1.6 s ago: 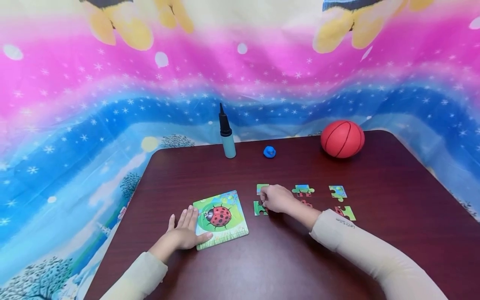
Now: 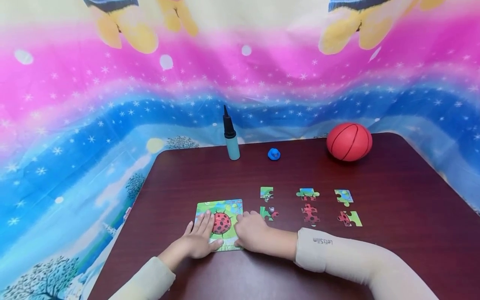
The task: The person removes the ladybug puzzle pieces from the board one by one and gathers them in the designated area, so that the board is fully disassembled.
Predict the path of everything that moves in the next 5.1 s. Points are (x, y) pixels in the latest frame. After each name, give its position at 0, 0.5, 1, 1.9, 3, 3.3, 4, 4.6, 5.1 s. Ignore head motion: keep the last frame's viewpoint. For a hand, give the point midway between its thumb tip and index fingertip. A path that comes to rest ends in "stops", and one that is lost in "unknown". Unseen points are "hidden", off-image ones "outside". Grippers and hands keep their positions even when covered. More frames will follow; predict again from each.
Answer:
light green corner puzzle piece: (234, 242) (234, 242) (234, 241) (241, 227) (373, 250) (375, 258) (356, 264) stops
right hand: (240, 240) (240, 241) (238, 236) (242, 229) (370, 242) (372, 245) (328, 232) (283, 246) (226, 242)

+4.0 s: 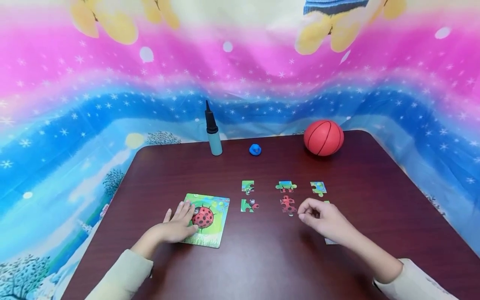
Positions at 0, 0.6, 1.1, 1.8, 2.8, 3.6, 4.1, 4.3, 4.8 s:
green and white grass edge puzzle piece: (200, 238) (200, 238) (200, 238) (195, 233) (220, 222) (281, 229) (288, 228) (288, 230) (286, 226)
left hand: (197, 216) (183, 219) (185, 217) (179, 220) (179, 220) (179, 220) (178, 220) (178, 220) (185, 220)
right hand: (303, 218) (262, 232) (209, 232) (199, 236) (227, 215) (288, 224) (296, 224) (295, 223) (223, 232)

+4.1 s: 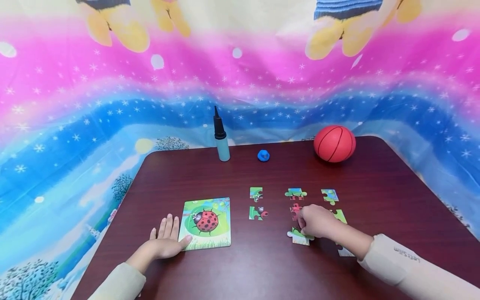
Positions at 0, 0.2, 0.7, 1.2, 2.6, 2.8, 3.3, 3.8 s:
pale grass corner puzzle piece: (190, 242) (190, 242) (190, 242) (190, 242) (187, 238) (193, 234) (239, 238) (254, 238)
right hand: (308, 232) (307, 231) (232, 240) (202, 241) (195, 234) (200, 229) (240, 231) (259, 229)

